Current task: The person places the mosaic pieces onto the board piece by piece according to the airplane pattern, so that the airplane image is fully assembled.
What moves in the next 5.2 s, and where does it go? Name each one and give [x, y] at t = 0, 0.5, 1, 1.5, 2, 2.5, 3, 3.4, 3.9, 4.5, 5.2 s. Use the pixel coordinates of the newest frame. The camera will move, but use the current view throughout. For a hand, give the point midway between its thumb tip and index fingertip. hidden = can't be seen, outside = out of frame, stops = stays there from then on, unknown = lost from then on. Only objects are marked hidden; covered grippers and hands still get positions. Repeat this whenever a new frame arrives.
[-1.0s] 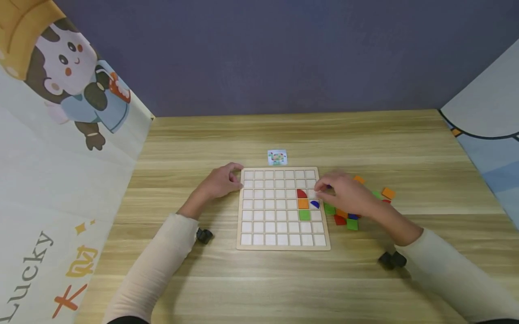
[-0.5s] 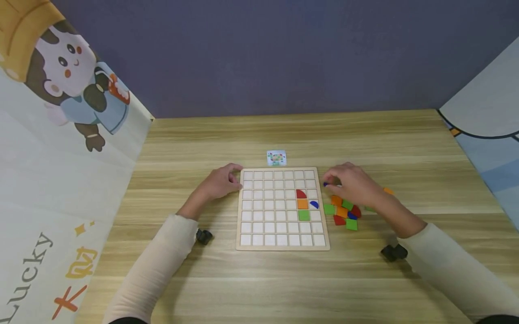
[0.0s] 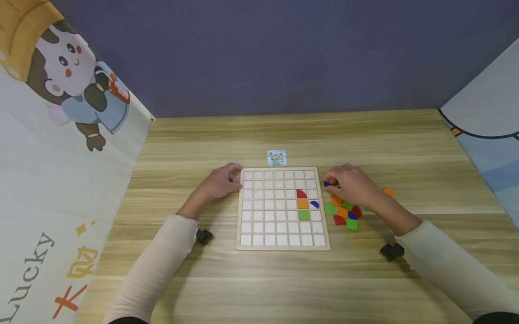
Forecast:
blue semicircle mosaic piece: [327, 184] [327, 185] [330, 182] [332, 184] [333, 185] [335, 187] [334, 188] [331, 192] [326, 198] [319, 201] [305, 214]
right hand: [329, 187] [328, 186] [330, 184] [334, 185] [332, 185] [335, 191] [332, 191] [330, 196] [326, 203] [319, 206] [306, 219]

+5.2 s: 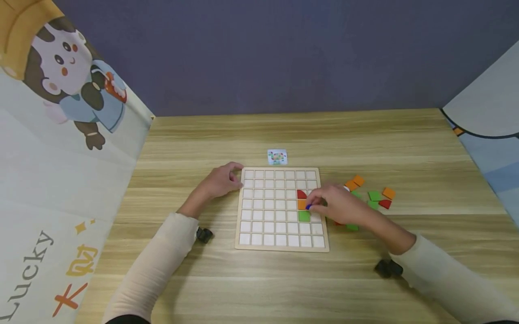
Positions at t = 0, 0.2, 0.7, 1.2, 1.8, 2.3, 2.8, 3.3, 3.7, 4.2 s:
orange square mosaic piece: [358, 181] [358, 181] [358, 181] [358, 181] [358, 181] [358, 181] [358, 181] [358, 181] [358, 181] [359, 151]
wooden grid mosaic board: [281, 208] [281, 208] [281, 208] [281, 208] [281, 208] [281, 208] [285, 194] stops
right hand: [311, 210] [310, 211] [312, 209] [313, 216] [312, 214] [316, 199] [330, 179] [353, 161] [355, 165] [358, 167]

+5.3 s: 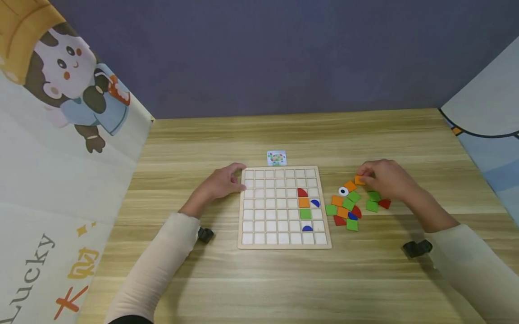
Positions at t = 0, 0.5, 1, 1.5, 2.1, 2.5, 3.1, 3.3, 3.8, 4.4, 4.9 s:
orange square mosaic piece: [359, 180] [354, 175] [342, 174] [330, 176] [318, 181] [306, 184] [284, 206] stops
wooden grid mosaic board: [283, 206] [281, 208] [281, 208] [281, 208] [281, 208] [281, 208] [281, 208] [276, 216] stops
right hand: [363, 178] [358, 174] [346, 172] [334, 174] [321, 179] [308, 182] [287, 205] [287, 203] [285, 204] [287, 205] [304, 193]

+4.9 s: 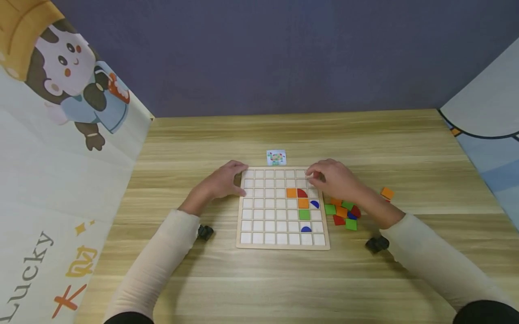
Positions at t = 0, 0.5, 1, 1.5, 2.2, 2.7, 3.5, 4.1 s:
right hand: [311, 179] [339, 170] [351, 171] [356, 183] [357, 194] [359, 194] [362, 188] [355, 182]

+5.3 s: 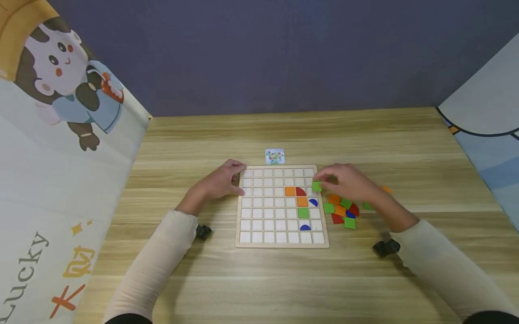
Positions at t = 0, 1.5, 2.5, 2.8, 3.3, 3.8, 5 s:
green square mosaic piece: [316, 186] [288, 200] stops
right hand: [320, 183] [292, 199] [304, 191] [310, 186] [325, 177] [340, 172] [350, 176]

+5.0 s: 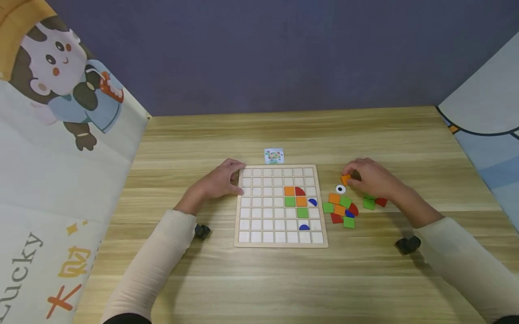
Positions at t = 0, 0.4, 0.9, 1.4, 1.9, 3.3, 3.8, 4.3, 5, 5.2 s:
orange square mosaic piece: [345, 179] [344, 181] [339, 180] [330, 182] [312, 193] [283, 217] stops
right hand: [350, 180] [349, 180] [345, 178] [335, 180] [316, 192] [288, 217] [284, 219] [284, 217] [299, 208] [306, 207]

